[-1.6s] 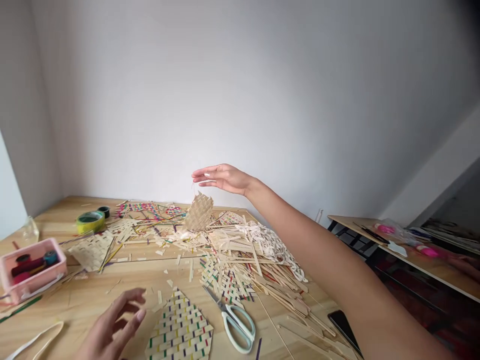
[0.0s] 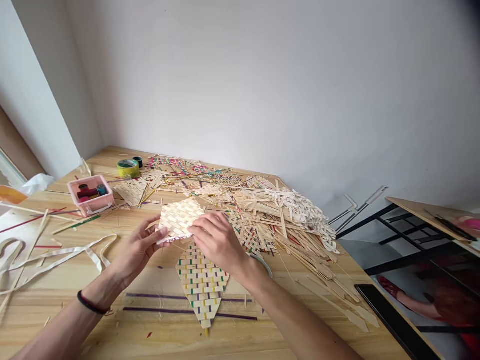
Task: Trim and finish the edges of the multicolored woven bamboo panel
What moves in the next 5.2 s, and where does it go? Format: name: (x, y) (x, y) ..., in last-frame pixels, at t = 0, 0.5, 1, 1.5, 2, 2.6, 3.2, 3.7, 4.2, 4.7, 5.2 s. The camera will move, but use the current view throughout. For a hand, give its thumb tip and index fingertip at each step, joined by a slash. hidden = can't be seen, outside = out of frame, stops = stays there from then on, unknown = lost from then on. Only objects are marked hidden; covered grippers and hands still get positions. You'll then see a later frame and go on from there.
white and mint-handled scissors: (261, 262) (261, 262) (261, 262) (261, 262) (261, 262) (261, 262) (261, 262) (248, 259) (260, 247) (247, 223) (233, 213)
small plain woven bamboo panel: (181, 219) (197, 213) (222, 227) (209, 242) (195, 232) (190, 215) (189, 214) (185, 209) (182, 204) (190, 201) (192, 202)
left hand: (168, 229)/(165, 216) (166, 227)/(171, 223) (168, 175)/(173, 179) (225, 227)/(213, 225) (209, 211)/(203, 213) (206, 197)/(199, 194) (201, 192)/(198, 190) unknown
right hand: (194, 230)/(187, 232) (213, 213)/(208, 215) (253, 217)/(246, 215) (237, 232)/(232, 231) (218, 224)/(215, 221) (210, 209)/(210, 206) (210, 208)/(209, 208) (251, 263)/(249, 251) (254, 245)/(252, 238) (247, 213)/(230, 226) (237, 196)/(217, 208)

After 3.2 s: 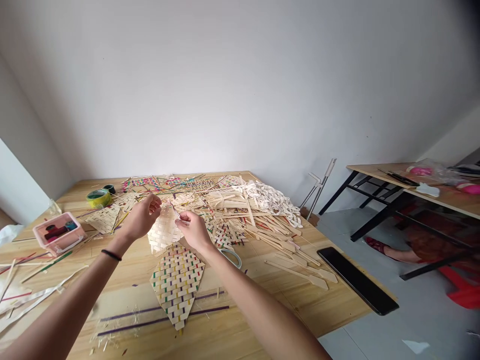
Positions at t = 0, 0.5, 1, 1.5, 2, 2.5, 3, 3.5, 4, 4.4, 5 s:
white and mint-handled scissors: (229, 256) (220, 256) (224, 242) (198, 225) (189, 219) (191, 218) (204, 217) (210, 225) (218, 227) stops
small plain woven bamboo panel: (164, 229) (161, 225) (159, 222) (164, 216) (165, 217) (167, 220) (173, 231) (173, 231) (173, 231) (173, 231) (168, 232)
right hand: (175, 219)/(175, 220) (222, 259)/(218, 249) (218, 242)/(218, 236) (196, 216)/(189, 231) (193, 203)/(177, 218) (189, 206)/(183, 215) (195, 219)/(202, 220) (204, 227)/(200, 227) (162, 252)/(166, 256) (173, 240)/(173, 244) (183, 234)/(182, 238)

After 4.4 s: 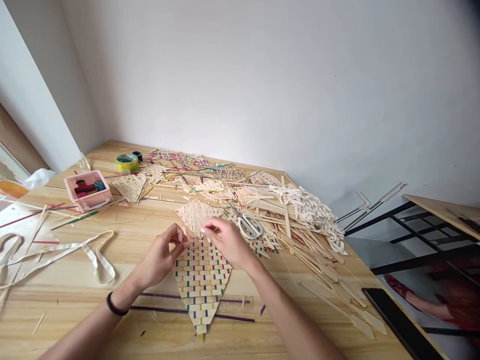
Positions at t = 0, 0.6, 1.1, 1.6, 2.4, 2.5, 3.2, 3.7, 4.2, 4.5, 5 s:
small plain woven bamboo panel: (197, 215) (192, 214) (192, 211) (192, 207) (197, 206) stops
multicolored leaf-shaped woven bamboo panel: (202, 280) (202, 280) (204, 281) (205, 285) (207, 290) stops
left hand: (190, 240)/(180, 245) (181, 232)/(176, 239) (187, 247)/(184, 252) (186, 249)/(185, 254) (207, 258)/(195, 259) (210, 258)/(193, 257) (182, 230)/(174, 229) (94, 219)/(81, 235) (99, 211)/(94, 224) (129, 226)/(125, 233) (195, 253)/(189, 266)
right hand: (202, 227)/(201, 231) (209, 221)/(206, 225) (198, 220)/(195, 210) (201, 208)/(197, 199) (200, 262)/(200, 265) (202, 263)/(200, 266) (216, 259)/(218, 268) (214, 270)/(212, 276) (213, 267)/(211, 274) (215, 267)/(213, 274) (217, 270)/(216, 275)

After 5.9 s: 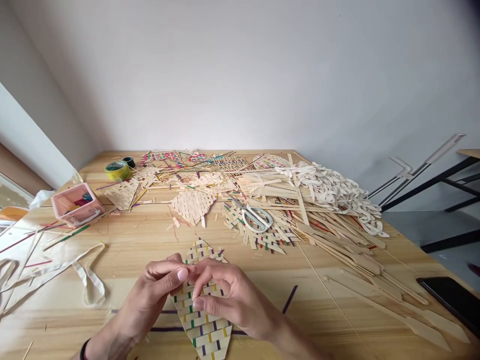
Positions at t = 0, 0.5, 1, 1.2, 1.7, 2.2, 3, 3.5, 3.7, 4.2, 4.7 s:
white and mint-handled scissors: (253, 216) (253, 216) (253, 216) (253, 216) (253, 216) (253, 216) (253, 216) (252, 217) (250, 215) (246, 224) (203, 294)
left hand: (186, 271)/(189, 287) (195, 278)/(202, 284) (189, 270)/(194, 270) (188, 266)/(194, 267) (189, 267)/(196, 267) (193, 271)/(199, 267) (185, 269)/(195, 266) (182, 260)/(186, 263) (174, 253)/(175, 259) (152, 238)/(157, 246) (147, 240)/(153, 249)
right hand: (191, 307)/(194, 305) (196, 292)/(197, 293) (207, 277)/(208, 281) (229, 250)/(226, 257) (211, 256)/(207, 259) (196, 272)/(190, 272) (209, 264)/(206, 271) (254, 223)/(255, 214) (252, 223)/(256, 218) (245, 227)/(241, 214) (197, 303)/(182, 287)

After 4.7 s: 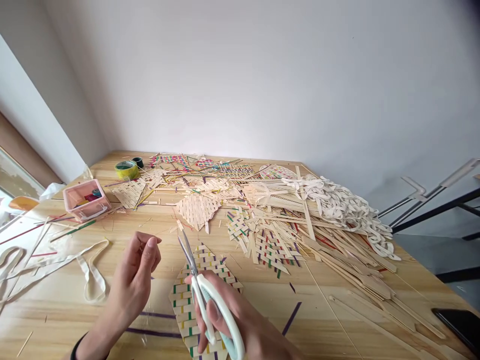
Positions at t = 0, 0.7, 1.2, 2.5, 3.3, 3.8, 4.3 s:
white and mint-handled scissors: (206, 298) (204, 295) (202, 295) (204, 301) (203, 299) (236, 258) (275, 235)
left hand: (153, 239)/(158, 248) (176, 259)/(178, 268) (175, 259)/(179, 266) (178, 262)/(181, 275) (177, 261)/(180, 273) (175, 259)/(175, 270) (171, 254)/(171, 263)
right hand: (202, 306)/(184, 290) (190, 300)/(182, 287) (192, 303)/(183, 293) (190, 311)/(184, 290) (191, 307)/(187, 300) (228, 256)/(218, 249) (272, 236)/(280, 222)

